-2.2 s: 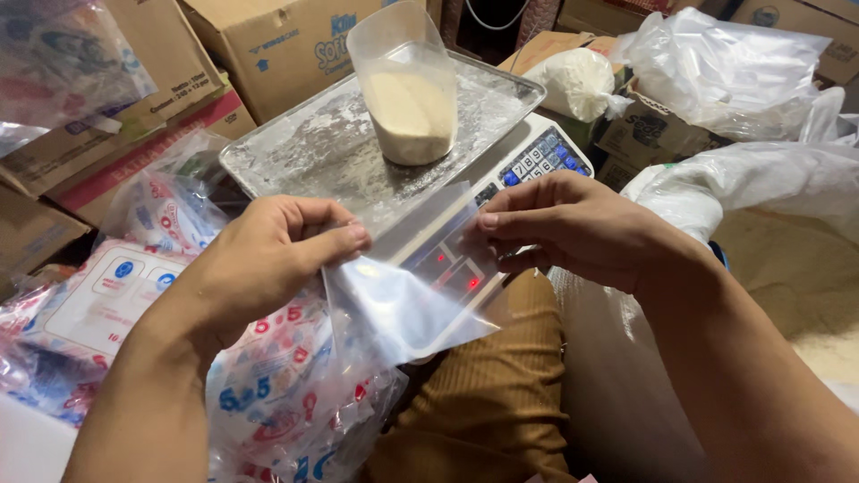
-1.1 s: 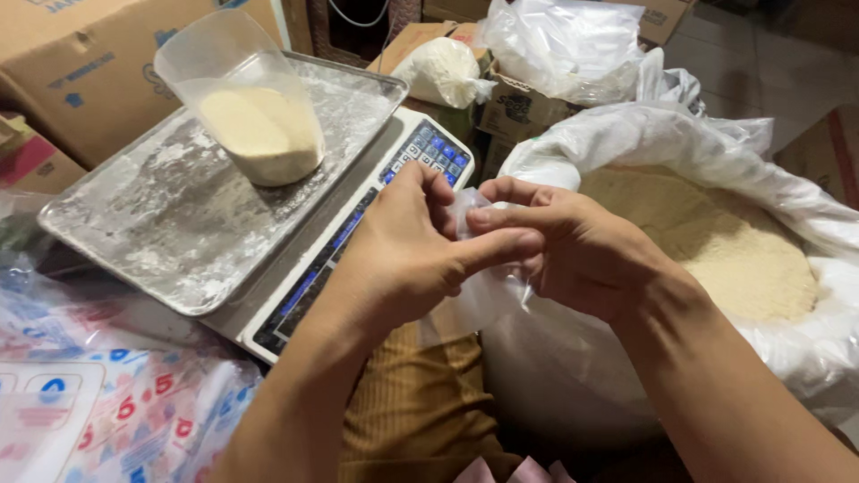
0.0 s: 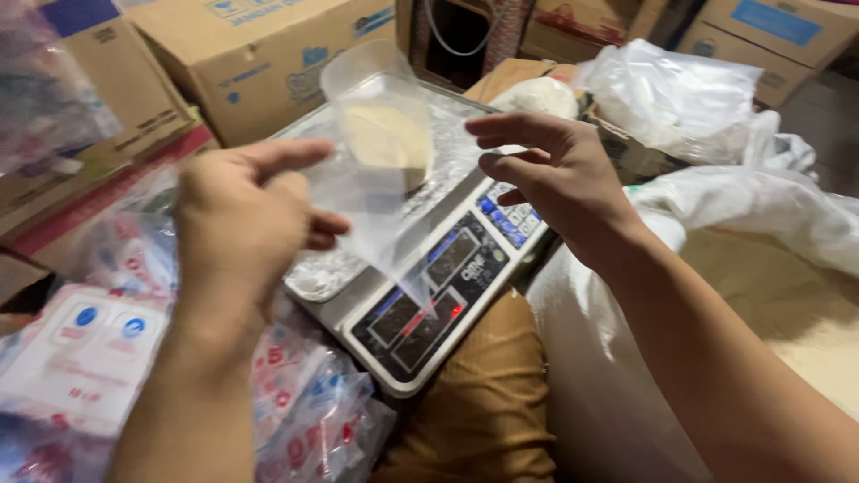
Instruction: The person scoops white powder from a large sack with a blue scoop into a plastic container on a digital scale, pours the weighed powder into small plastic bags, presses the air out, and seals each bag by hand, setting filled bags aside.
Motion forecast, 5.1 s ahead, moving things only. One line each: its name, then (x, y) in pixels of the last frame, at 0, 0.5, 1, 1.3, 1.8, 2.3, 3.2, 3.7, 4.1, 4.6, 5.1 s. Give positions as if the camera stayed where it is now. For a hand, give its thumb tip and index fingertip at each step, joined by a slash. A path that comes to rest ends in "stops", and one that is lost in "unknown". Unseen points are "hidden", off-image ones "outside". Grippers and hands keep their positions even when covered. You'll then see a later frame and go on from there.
small clear plastic bag: (376, 228) (135, 100) (316, 193) (320, 193) (329, 189) (331, 170) (521, 175) (623, 291) (620, 340) (621, 356) (623, 362)
clear plastic container: (380, 118) (380, 118) (377, 121) (382, 110) (411, 82) (392, 27) (706, 112) (831, 301) (825, 291) (748, 328) (746, 353)
left hand: (298, 181)/(325, 143) (60, 91)/(85, 50) (299, 164)/(301, 149) (341, 159)/(331, 140) (382, 142)/(372, 136) (359, 92)/(358, 85) (574, 73)/(552, 20) (673, 236)/(646, 174) (672, 292)/(647, 232) (662, 318)/(642, 261) (661, 321)/(639, 264)
right hand: (490, 163)/(472, 127) (407, 154)/(420, 134) (420, 129)/(455, 119) (417, 83)/(399, 88) (467, 51)/(416, 56) outside (749, 83)/(789, 73) (837, 330)/(813, 287) (735, 355)/(705, 292) (755, 351)/(772, 265) (776, 366)/(736, 335)

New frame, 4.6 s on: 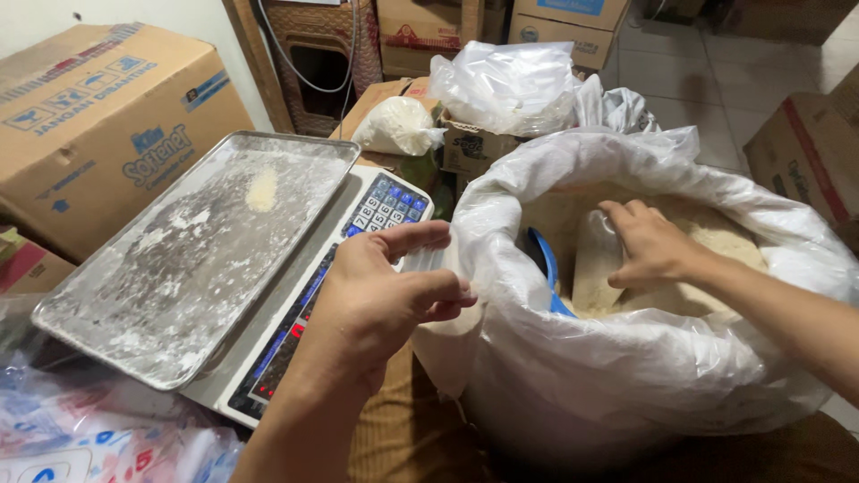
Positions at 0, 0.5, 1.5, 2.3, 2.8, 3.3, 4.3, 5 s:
small clear plastic bag: (447, 329) (451, 334) (373, 323) (386, 305) (405, 324) (393, 322) (399, 316) (405, 336)
clear plastic container: (600, 262) (603, 284) (250, 155) (182, 207) stops
left hand: (459, 284)/(450, 237) (460, 287)/(449, 241) (361, 334)/(358, 280) (404, 307)/(387, 251) (342, 299)/(336, 281) (338, 280)/(331, 275) (430, 342)/(377, 264) (425, 294)/(435, 295)
right hand: (618, 278)/(609, 200) (631, 286)/(604, 270) (306, 144)/(324, 150) (411, 299)/(398, 247) (433, 260)/(416, 261) (442, 283)/(398, 289) (394, 295)/(370, 291) (411, 296)/(384, 322)

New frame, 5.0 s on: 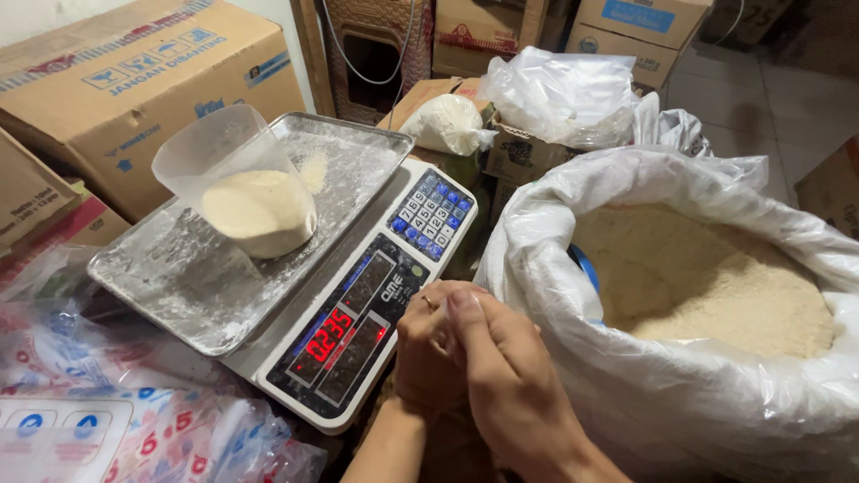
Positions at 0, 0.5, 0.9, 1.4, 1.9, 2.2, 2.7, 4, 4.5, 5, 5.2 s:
small clear plastic bag: (450, 342) (440, 350) (480, 342) (442, 360) (480, 352) (537, 306) (445, 243) (447, 344) (446, 352) stops
left hand: (474, 302)/(481, 304) (471, 321)/(461, 320) (479, 296)/(502, 307) (477, 285)/(495, 313) (486, 311)/(480, 297) (466, 211)/(469, 220) (419, 234)/(428, 236) (420, 321)/(428, 304) (413, 285)/(379, 262) (441, 307)/(437, 295) (446, 306)/(445, 305)
right hand: (463, 303)/(429, 325) (449, 303)/(431, 349) (458, 189)/(443, 230) (484, 270)/(476, 266) (528, 274)/(490, 274) (516, 259)/(457, 261) (430, 272)/(432, 286) (434, 313)/(436, 301) (437, 298)/(439, 295) (456, 298)/(452, 284) (466, 313)/(456, 294)

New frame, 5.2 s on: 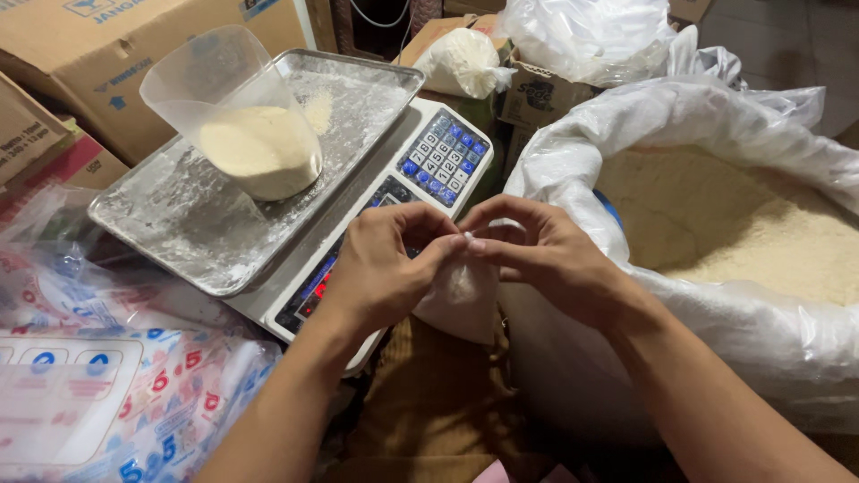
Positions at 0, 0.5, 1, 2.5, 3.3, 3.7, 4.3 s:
small clear plastic bag: (460, 295) (456, 313) (441, 308) outside hidden hidden hidden
blue plastic scoop: (607, 208) (607, 208) (607, 208) (607, 208) (607, 208) (607, 208) (654, 216)
left hand: (464, 239)/(462, 240) (455, 244)/(446, 239) (435, 257)/(452, 243) outside outside (836, 324)/(815, 323) (665, 294)/(632, 318)
right hand: (484, 249)/(473, 230) (465, 259)/(476, 256) (453, 232)/(451, 237) outside outside outside/(839, 273) (690, 248)/(684, 241)

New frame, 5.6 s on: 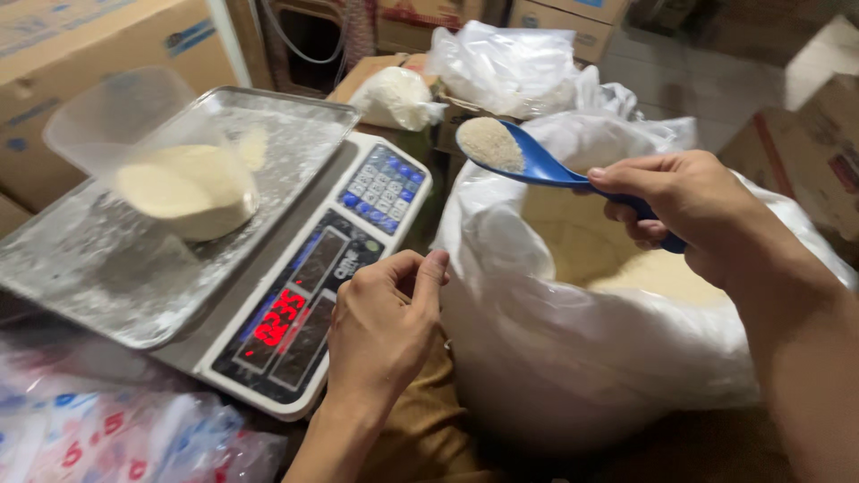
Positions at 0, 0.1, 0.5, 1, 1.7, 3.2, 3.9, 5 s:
blue plastic scoop: (530, 161) (481, 141) (244, 58) (190, 55) (242, 77) (624, 201) (311, 76) (287, 100)
left hand: (439, 252)/(437, 273) (409, 244)/(407, 279) (311, 223)/(315, 255) (329, 213)/(340, 244) (392, 215)/(395, 252) (539, 243)/(530, 263) (268, 109)/(200, 113) (223, 56)/(237, 77)
right hand: (597, 176)/(595, 201) (549, 155)/(548, 179) (314, 60)/(321, 76) (254, 58)/(262, 69) (313, 84)/(315, 107) (662, 242)/(665, 229) (366, 104)/(363, 104) (328, 105)/(343, 119)

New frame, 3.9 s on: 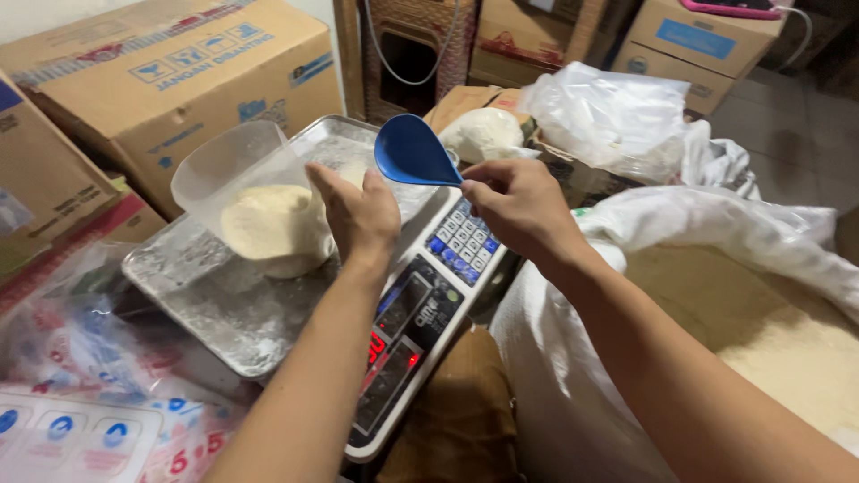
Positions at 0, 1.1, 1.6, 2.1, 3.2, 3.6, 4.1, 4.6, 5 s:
blue plastic scoop: (419, 156) (388, 162) (408, 173) (384, 179) (711, 311) (657, 352) (680, 401) (680, 401) hidden
left hand: (369, 170)/(308, 165) (339, 122)/(344, 130) (310, 112)/(322, 152) (331, 112)/(380, 177) (606, 227)/(595, 221) (596, 313)/(585, 291) (574, 427)/(565, 394) outside outside
right hand: (467, 185)/(462, 181) (425, 167)/(437, 183) (454, 172)/(457, 187) (420, 167)/(433, 169) (792, 355)/(776, 354) (707, 377)/(694, 369) (717, 352)/(724, 311) (358, 414)/(336, 392) outside

